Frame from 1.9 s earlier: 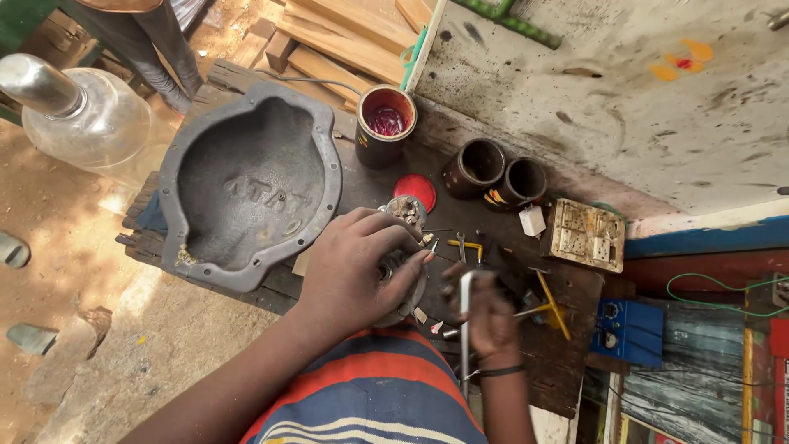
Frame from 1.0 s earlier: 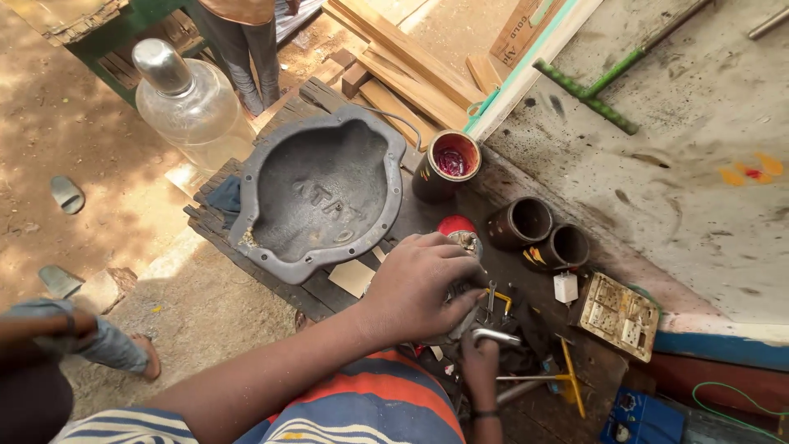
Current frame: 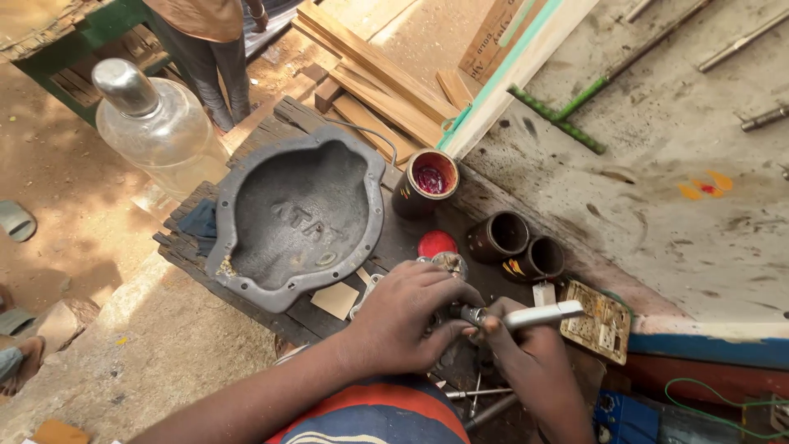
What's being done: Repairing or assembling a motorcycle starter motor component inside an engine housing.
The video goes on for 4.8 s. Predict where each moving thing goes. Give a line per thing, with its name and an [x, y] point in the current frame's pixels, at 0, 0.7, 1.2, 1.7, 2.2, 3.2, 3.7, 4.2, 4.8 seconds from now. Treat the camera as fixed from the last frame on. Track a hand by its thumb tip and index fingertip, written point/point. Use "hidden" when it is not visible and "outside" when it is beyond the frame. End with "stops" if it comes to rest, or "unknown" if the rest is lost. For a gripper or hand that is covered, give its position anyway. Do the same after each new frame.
silver L-shaped socket wrench: [530, 317] [531, 401] [610, 352] [533, 331] [520, 311] [538, 319] [572, 380] [482, 415] [355, 317]
grey metal starter motor: [446, 331] [447, 326] [448, 332] [437, 335] [413, 347] [405, 322] [421, 317] [426, 328] hidden
left hand: [465, 331]/[472, 304] [457, 326]/[471, 301] [475, 330]/[471, 305] [470, 333]/[469, 306] [448, 341]/[459, 317] [516, 345]/[505, 300] [524, 292]/[482, 328] [507, 276]/[487, 323] [487, 253]/[490, 239]
right hand: [486, 317]/[485, 336] [563, 365]/[548, 356] [592, 382]/[589, 357] [556, 346]/[545, 308] [541, 335]/[525, 294] [528, 334]/[534, 242] [647, 429]/[638, 406] outside [280, 353]/[300, 331]

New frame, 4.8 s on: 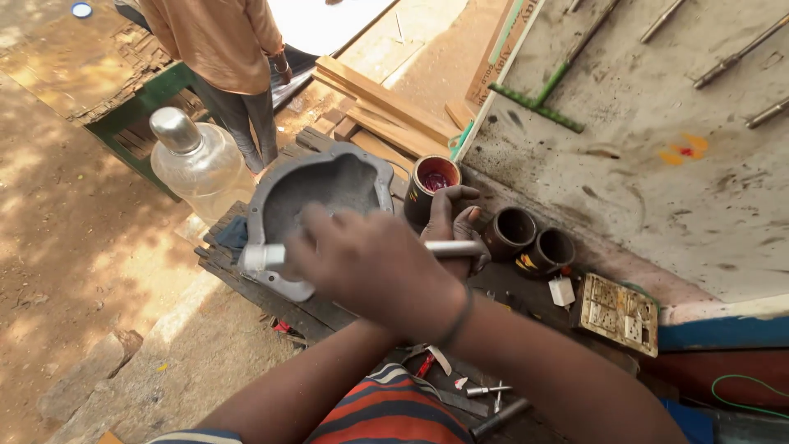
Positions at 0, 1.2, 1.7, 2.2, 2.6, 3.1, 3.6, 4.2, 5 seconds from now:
silver L-shaped socket wrench: [364, 253] [585, 273] [568, 324] [467, 346] [401, 340] [344, 286] [329, 275] [411, 198] [442, 185]
grey metal starter motor: hidden [421, 262] [422, 265] [420, 270] [406, 267] [390, 287] [374, 309] [404, 297] [407, 299]
left hand: [472, 206]/[476, 198] [488, 219]/[488, 253] [501, 203]/[492, 242] [491, 206]/[486, 255] [502, 216]/[489, 266] [472, 238]/[478, 252] [460, 297]/[456, 286] [463, 290]/[460, 275] [467, 291]/[455, 280]
right hand: [304, 262]/[318, 247] [666, 291]/[650, 292] [699, 391]/[678, 381] outside [346, 392]/[360, 343] [310, 303]/[323, 273] [353, 277]/[331, 271] [410, 181]/[385, 190] [454, 161]/[418, 164]

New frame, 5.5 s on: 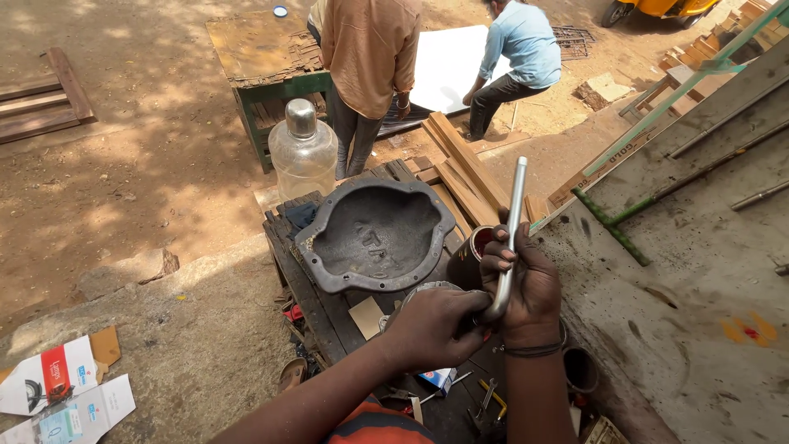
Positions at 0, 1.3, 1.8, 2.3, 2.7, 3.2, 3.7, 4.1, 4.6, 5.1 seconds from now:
silver L-shaped socket wrench: [512, 241] [587, 345] [548, 411] [472, 397] [461, 339] [380, 302] [406, 263] [424, 247] [422, 247] [489, 240]
grey metal starter motor: [429, 313] [433, 306] [441, 301] [437, 312] [438, 307] [413, 337] [412, 320] [423, 311] [435, 305] [441, 308]
left hand: [485, 335]/[480, 317] [486, 329]/[487, 317] [480, 324]/[487, 312] [476, 328]/[489, 306] [483, 325]/[497, 306] [479, 353]/[483, 349] [483, 334]/[487, 321] [486, 331]/[486, 316] [483, 329]/[491, 314] [476, 333]/[485, 317]
right hand: [529, 228]/[500, 212] [711, 391]/[687, 373] unknown

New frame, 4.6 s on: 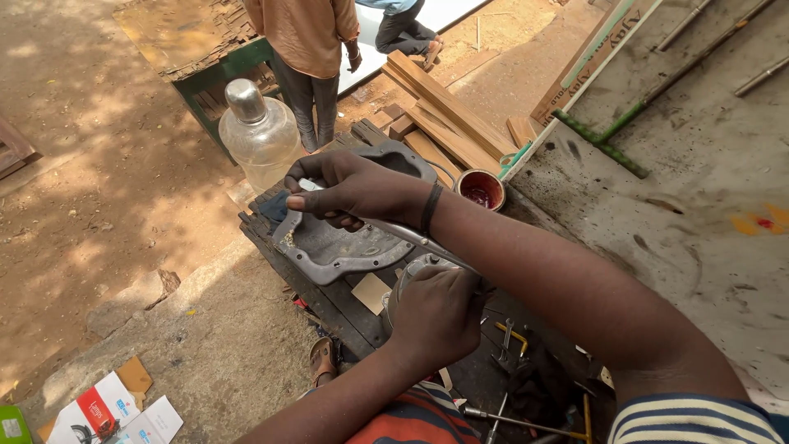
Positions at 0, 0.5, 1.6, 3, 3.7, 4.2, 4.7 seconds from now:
silver L-shaped socket wrench: [394, 231] [467, 202] [497, 208] [524, 235] [529, 256] [556, 298] [548, 379]
grey metal starter motor: [425, 286] [431, 289] [431, 273] [455, 292] [451, 297] stops
left hand: [480, 299]/[486, 282] [475, 305]/[480, 288] [470, 296]/[478, 273] [474, 307]/[473, 260] [444, 334]/[477, 278] [448, 336]/[478, 271] [450, 333]/[476, 267]
right hand: [291, 203]/[301, 203] [416, 104]/[419, 108] [503, 91]/[498, 97] [534, 151]/[548, 189] [552, 172]/[556, 206] [614, 238]/[618, 279] [604, 404]/[616, 416]

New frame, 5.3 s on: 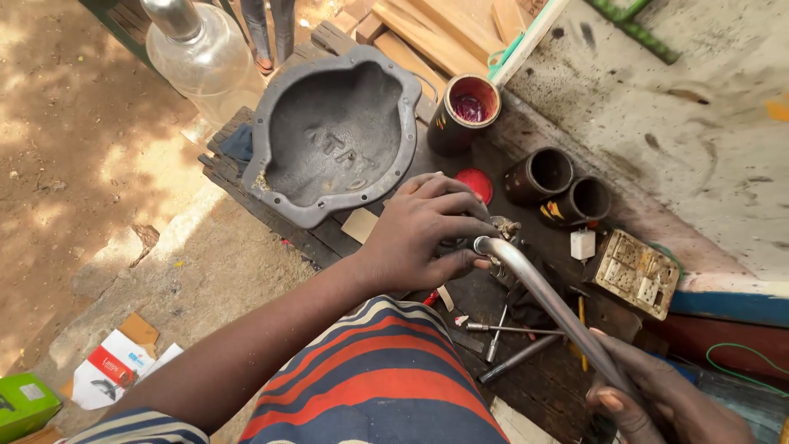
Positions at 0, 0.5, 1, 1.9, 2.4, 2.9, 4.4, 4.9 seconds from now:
silver L-shaped socket wrench: [557, 311] [542, 179] [509, 208] [543, 254] [341, 307] [309, 264] [512, 275] [352, 281]
grey metal starter motor: [454, 241] [438, 239] stops
left hand: [477, 264]/[491, 238] [429, 213]/[428, 177] [408, 220]/[420, 204] [449, 144]/[450, 191] [399, 104]/[428, 177] [410, 145]/[420, 190] [423, 141]/[417, 206] [407, 128]/[418, 190]
right hand: [602, 387]/[601, 341] [612, 225]/[602, 195] [597, 202]/[584, 177] [658, 376]/[654, 364] [291, 407]/[271, 401] [239, 366]/[247, 323] unknown

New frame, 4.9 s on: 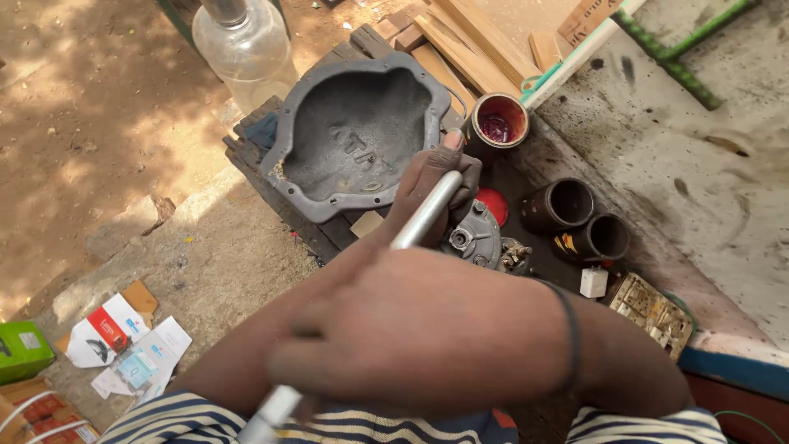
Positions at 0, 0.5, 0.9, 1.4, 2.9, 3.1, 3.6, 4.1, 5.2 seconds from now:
silver L-shaped socket wrench: [376, 284] [393, 124] [554, 138] [447, 283] [411, 104] [426, 117] [502, 149] [577, 185] [579, 201]
left hand: [450, 135]/[451, 200] [470, 170]/[473, 208] [460, 150]/[458, 213] [455, 146]/[453, 215] [478, 162]/[463, 212] [473, 167]/[460, 215] [451, 198]/[451, 231] [531, 208]/[516, 203] [496, 204]/[487, 183]
right hand: [336, 407]/[306, 380] [315, 48]/[325, 48] [654, 98]/[629, 92] [432, 408]/[398, 371] [384, 88]/[379, 55] [387, 95]/[402, 73] [492, 113]/[525, 108] [593, 193]/[618, 184] [611, 235]/[595, 186]

